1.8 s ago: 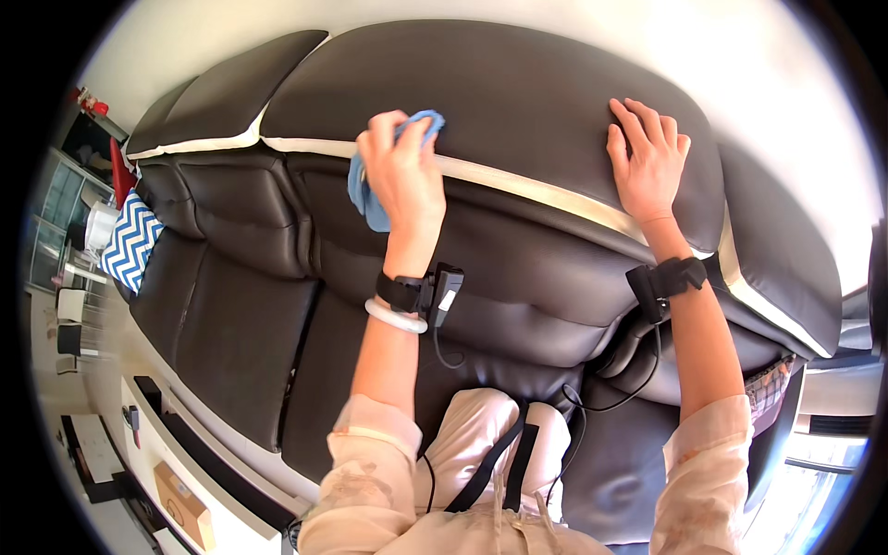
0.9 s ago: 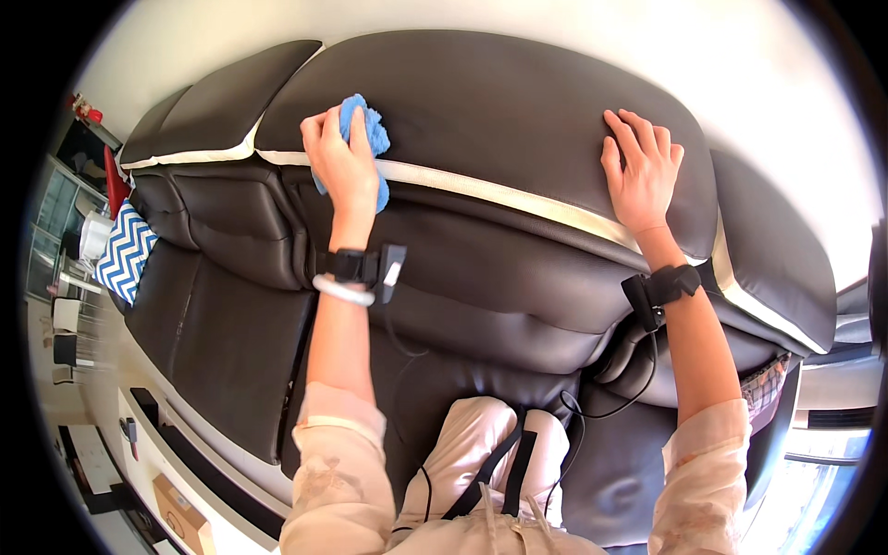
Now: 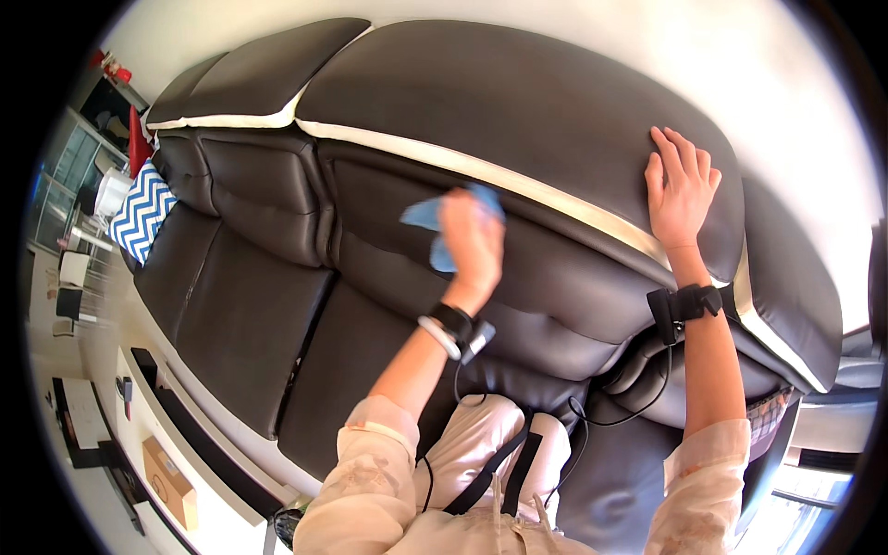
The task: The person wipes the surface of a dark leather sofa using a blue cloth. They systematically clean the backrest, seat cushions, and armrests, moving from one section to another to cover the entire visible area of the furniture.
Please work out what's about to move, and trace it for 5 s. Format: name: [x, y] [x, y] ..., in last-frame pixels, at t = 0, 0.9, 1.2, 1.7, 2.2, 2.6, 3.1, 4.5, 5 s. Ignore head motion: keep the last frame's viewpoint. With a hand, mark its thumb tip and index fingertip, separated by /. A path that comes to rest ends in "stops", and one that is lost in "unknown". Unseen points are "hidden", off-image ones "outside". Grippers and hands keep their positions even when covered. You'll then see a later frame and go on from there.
blue cloth: [451, 219] [430, 208] [334, 198] [505, 240] [489, 245] [605, 283] [621, 364] [631, 286] [638, 304]
left hand: [494, 208]/[485, 200] [469, 210]/[452, 194] [335, 168]/[320, 176] [533, 260]/[532, 234] [544, 254]/[540, 232] [665, 313]/[671, 296] [628, 374]/[635, 352] [631, 160]/[633, 121] [636, 162]/[635, 119]
right hand: [655, 155]/[656, 132] [657, 154]/[655, 130] [651, 153]/[651, 130] [652, 152]/[653, 131] [646, 151]/[652, 136] [655, 162]/[662, 136] [603, 366]/[619, 355] [627, 290]/[641, 278] [610, 313]/[622, 299]

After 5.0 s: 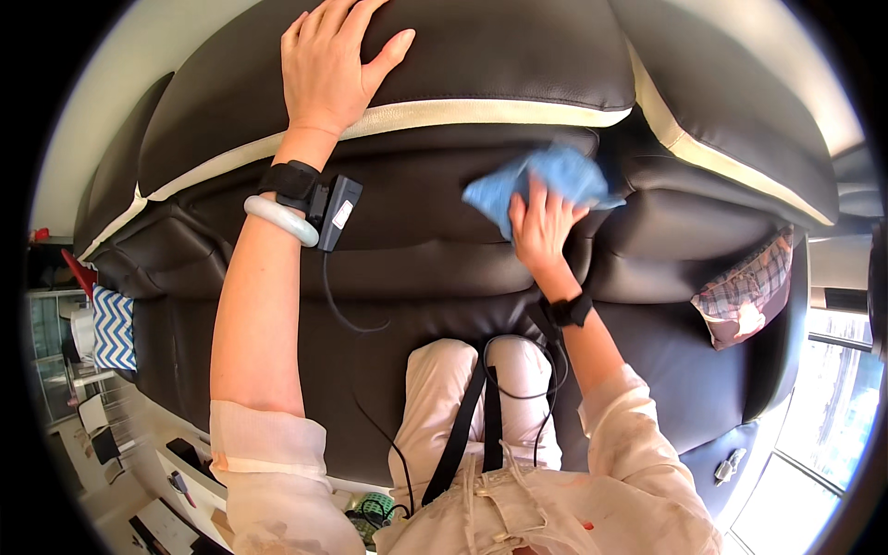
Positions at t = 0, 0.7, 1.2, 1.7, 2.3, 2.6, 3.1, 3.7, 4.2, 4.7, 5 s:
blue cloth: [541, 183] [496, 175] [485, 172] [493, 208] [333, 196] [402, 194] [243, 209] [223, 207] [227, 223] [258, 263] [245, 238]
left hand: [401, 33]/outside [388, 38]/outside [392, 40]/[366, 2] [358, 257]/[313, 246] [310, 274]/[275, 290] [335, 309]/[291, 296] [339, 303]/[299, 289] unknown
right hand: [513, 207]/[518, 186] [462, 198]/[468, 172] [449, 206]/[452, 165] [473, 232]/[470, 201] [341, 226]/[328, 205] [407, 219]/[389, 199] [254, 234]/[246, 215] [228, 235]/[216, 214] [232, 246]/[229, 240] [263, 273]/[255, 271] [254, 252]/[255, 245]

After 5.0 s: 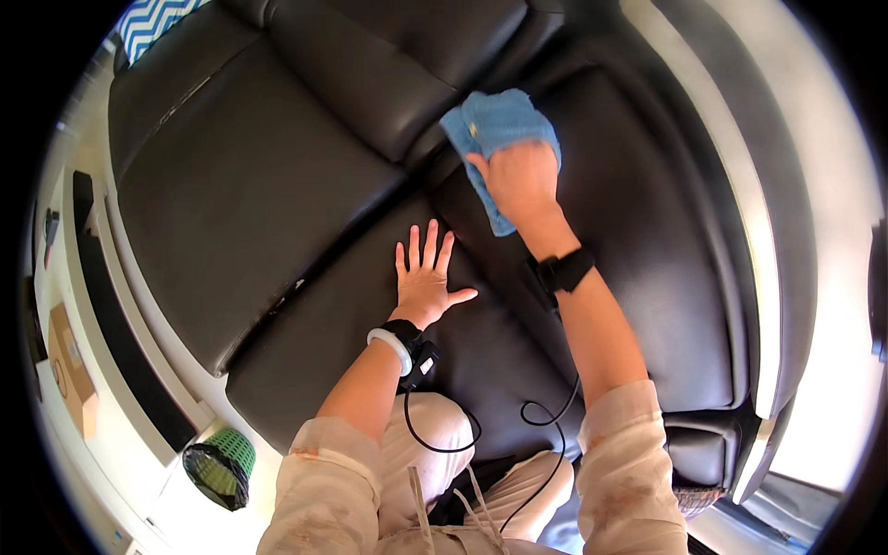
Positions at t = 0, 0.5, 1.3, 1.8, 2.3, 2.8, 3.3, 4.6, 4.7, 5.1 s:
blue cloth: [499, 136] [634, 335] [661, 395] [609, 307] [634, 341] [655, 376] [540, 215] [480, 163] [490, 170] [470, 185]
right hand: [491, 160]/[493, 153] [620, 345]/[620, 337] [643, 388]/[659, 376] [592, 316]/[596, 302] [608, 352]/[629, 327] [631, 366]/[661, 356] [528, 249]/[523, 227] [464, 182]/[460, 165] [466, 191]/[464, 174] [452, 227]/[444, 203]

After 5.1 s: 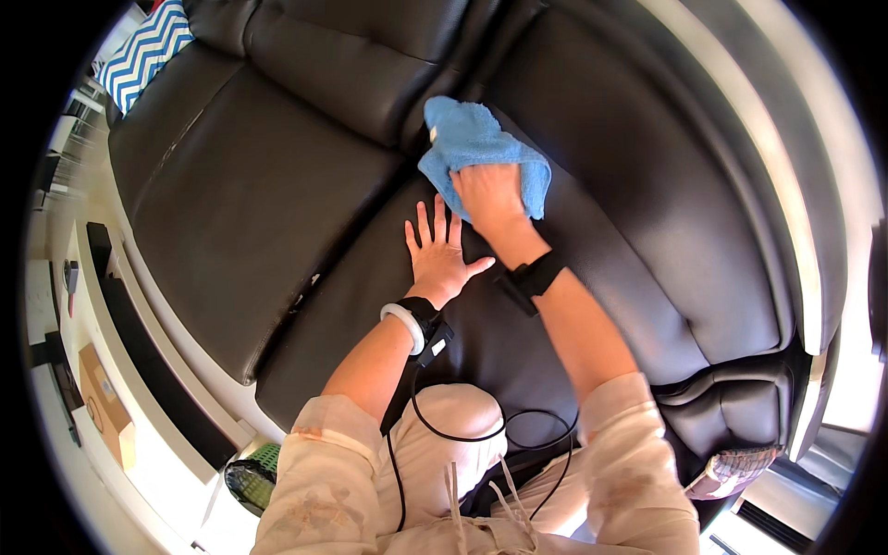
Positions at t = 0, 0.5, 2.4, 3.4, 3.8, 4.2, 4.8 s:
blue cloth: [480, 151] [507, 154] [676, 367] [662, 371] [719, 353] [770, 328] [651, 369]
right hand: [469, 197]/[457, 174] [479, 184]/[494, 156] [642, 367]/[669, 342] [666, 355]/[682, 367] [722, 353]/[736, 359] [771, 325]/[786, 336] [649, 364]/[662, 362]

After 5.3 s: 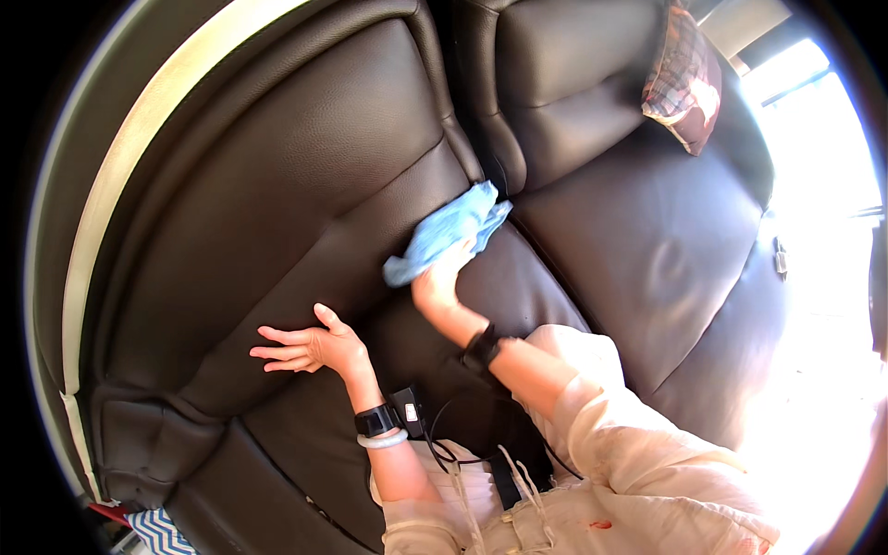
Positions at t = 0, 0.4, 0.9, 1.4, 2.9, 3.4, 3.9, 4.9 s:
blue cloth: [448, 233] [481, 170] [416, 185] [360, 252] [258, 464] [308, 319] [271, 353] [201, 391]
left hand: [315, 298]/[259, 331] [324, 291]/[262, 326] [324, 297]/[263, 330] [327, 297]/[263, 330] [252, 417]/[256, 429] [337, 286]/[285, 320] [290, 326]/[258, 350] [181, 380]/[169, 382]
right hand: [426, 237]/[448, 216] [444, 184]/[462, 168] [406, 206]/[438, 174] [372, 265]/[363, 226] [355, 271]/[336, 268] [372, 259]/[349, 257] [366, 261]/[332, 243] [367, 265]/[331, 247]

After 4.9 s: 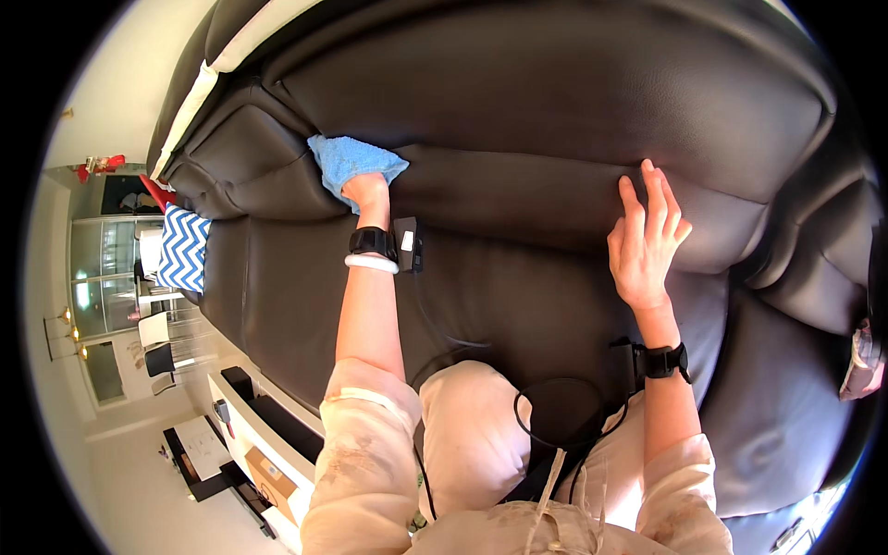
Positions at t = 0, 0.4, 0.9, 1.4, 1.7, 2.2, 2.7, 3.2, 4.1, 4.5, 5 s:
blue cloth: [355, 166] [385, 220] [405, 212] [434, 216] [498, 229] [416, 225] [554, 268] [619, 227] [376, 210] [468, 173] [431, 221]
left hand: [345, 143]/[330, 136] [382, 198]/[391, 207] [405, 200]/[415, 202] [452, 217]/[431, 191] [508, 207]/[532, 210] [402, 206]/[424, 203] [541, 240]/[536, 236] [622, 242]/[620, 233] [367, 201]/[355, 195] [470, 184]/[459, 168] [453, 222]/[418, 209]
right hand: [630, 219]/[626, 178] [627, 217]/[626, 176] [631, 214]/[632, 174] [625, 214]/[624, 175] [627, 214]/[628, 173] [640, 213]/[625, 182] [648, 208]/[641, 191] [666, 210]/[651, 194] [646, 199]/[634, 187] [659, 203]/[647, 194] [641, 200]/[634, 196]

